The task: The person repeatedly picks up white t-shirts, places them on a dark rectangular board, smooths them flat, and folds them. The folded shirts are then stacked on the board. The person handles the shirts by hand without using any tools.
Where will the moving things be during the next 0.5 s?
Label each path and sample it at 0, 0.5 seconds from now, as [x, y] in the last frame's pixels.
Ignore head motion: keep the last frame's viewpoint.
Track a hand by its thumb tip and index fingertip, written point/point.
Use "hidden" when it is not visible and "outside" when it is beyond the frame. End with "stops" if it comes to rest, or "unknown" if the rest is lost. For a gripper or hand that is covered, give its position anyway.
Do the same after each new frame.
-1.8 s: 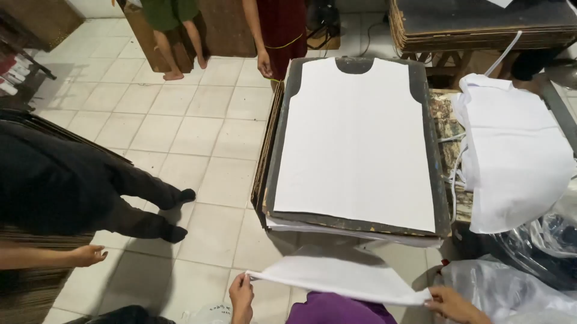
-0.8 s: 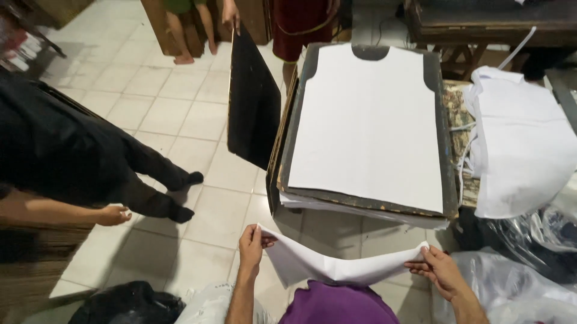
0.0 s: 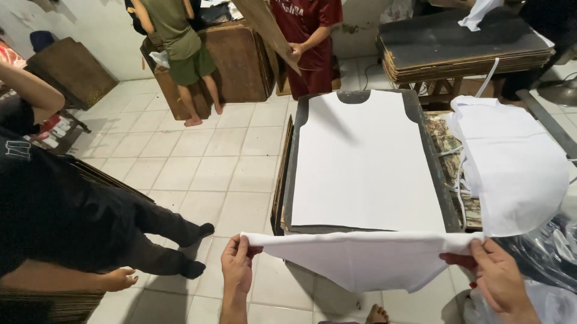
white t-shirt panel: [361, 257] [360, 270]
left hand: [243, 237]/[248, 237] [245, 257]/[251, 261]
right hand: [475, 241]/[460, 240] [479, 259]/[468, 258]

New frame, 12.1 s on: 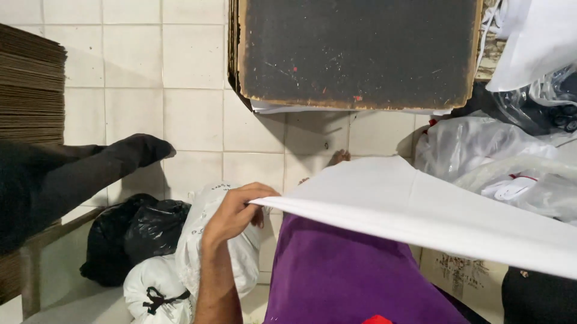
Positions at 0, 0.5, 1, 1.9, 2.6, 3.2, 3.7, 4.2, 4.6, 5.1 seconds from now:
white t-shirt panel: [415, 212] outside outside outside outside outside outside outside outside outside
left hand: [260, 201]/[277, 203] outside outside outside outside outside outside outside [259, 23]/[263, 23] [259, 53]/[261, 47]

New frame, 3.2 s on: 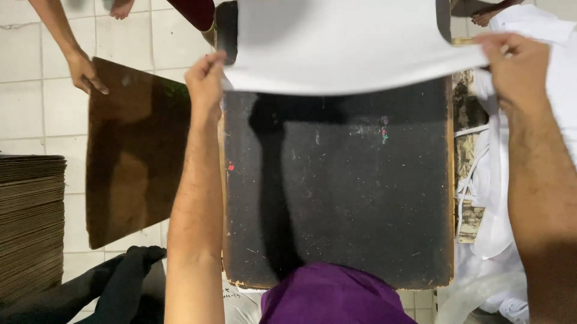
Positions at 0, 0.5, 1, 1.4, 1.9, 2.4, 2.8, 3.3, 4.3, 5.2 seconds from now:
white t-shirt panel: [343, 40] [337, 48] [336, 95] [336, 125] [335, 135] [335, 145] [334, 146] [334, 155] [331, 172] [331, 172]
left hand: [218, 68]/[224, 55] [234, 80]/[239, 79] [242, 185]/[241, 177] [239, 243]/[243, 241] [241, 264]/[243, 258] [240, 281]/[243, 271] [238, 280]/[240, 272] [239, 285]/[242, 278] [265, 265]/[232, 259] [338, 320]/[333, 294]
right hand: [483, 45]/[482, 45] [450, 79]/[437, 68] [435, 192]/[438, 169] [436, 256]/[438, 231] [445, 269]/[445, 244] [441, 291]/[440, 263] [438, 286]/[438, 261] [434, 292]/[434, 270] [433, 293]/[437, 281] [479, 272]/[474, 269]

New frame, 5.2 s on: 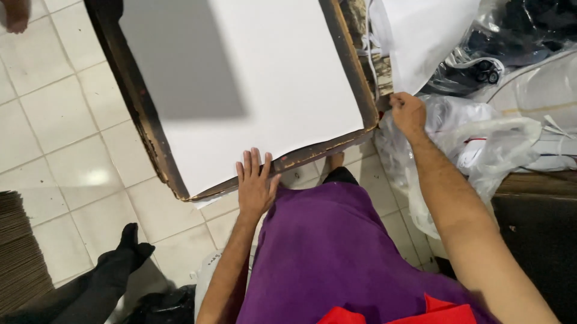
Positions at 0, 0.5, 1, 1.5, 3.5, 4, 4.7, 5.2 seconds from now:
white t-shirt panel: [426, 36] [446, 14] [463, 1] outside outside outside outside outside
left hand: [280, 175]/[266, 153] [358, 138]/[357, 133] [441, 99]/[440, 97] [483, 33]/[493, 18] outside [72, 4]/outside outside [156, 100]/[149, 88]
right hand: [394, 98]/[391, 99] [417, 89]/[419, 87] [431, 78]/[432, 79] [497, 22]/outside unknown

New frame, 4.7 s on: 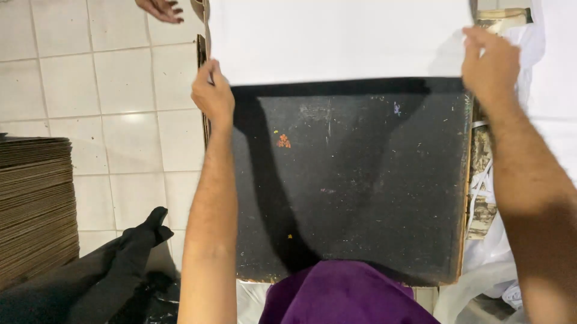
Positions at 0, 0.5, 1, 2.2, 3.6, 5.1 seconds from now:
white t-shirt panel: [338, 36] [342, 77] [336, 109] [339, 142] stops
left hand: [213, 68]/[215, 63] [237, 185]/[234, 176] [237, 237]/[234, 225] [240, 274]/[236, 263] [350, 235]/[331, 205] [368, 294]/[368, 272]
right hand: [473, 36]/[468, 33] [453, 176]/[453, 157] [449, 233]/[451, 212] [446, 273]/[449, 251] [334, 140]/[324, 109] [485, 268]/[492, 273]

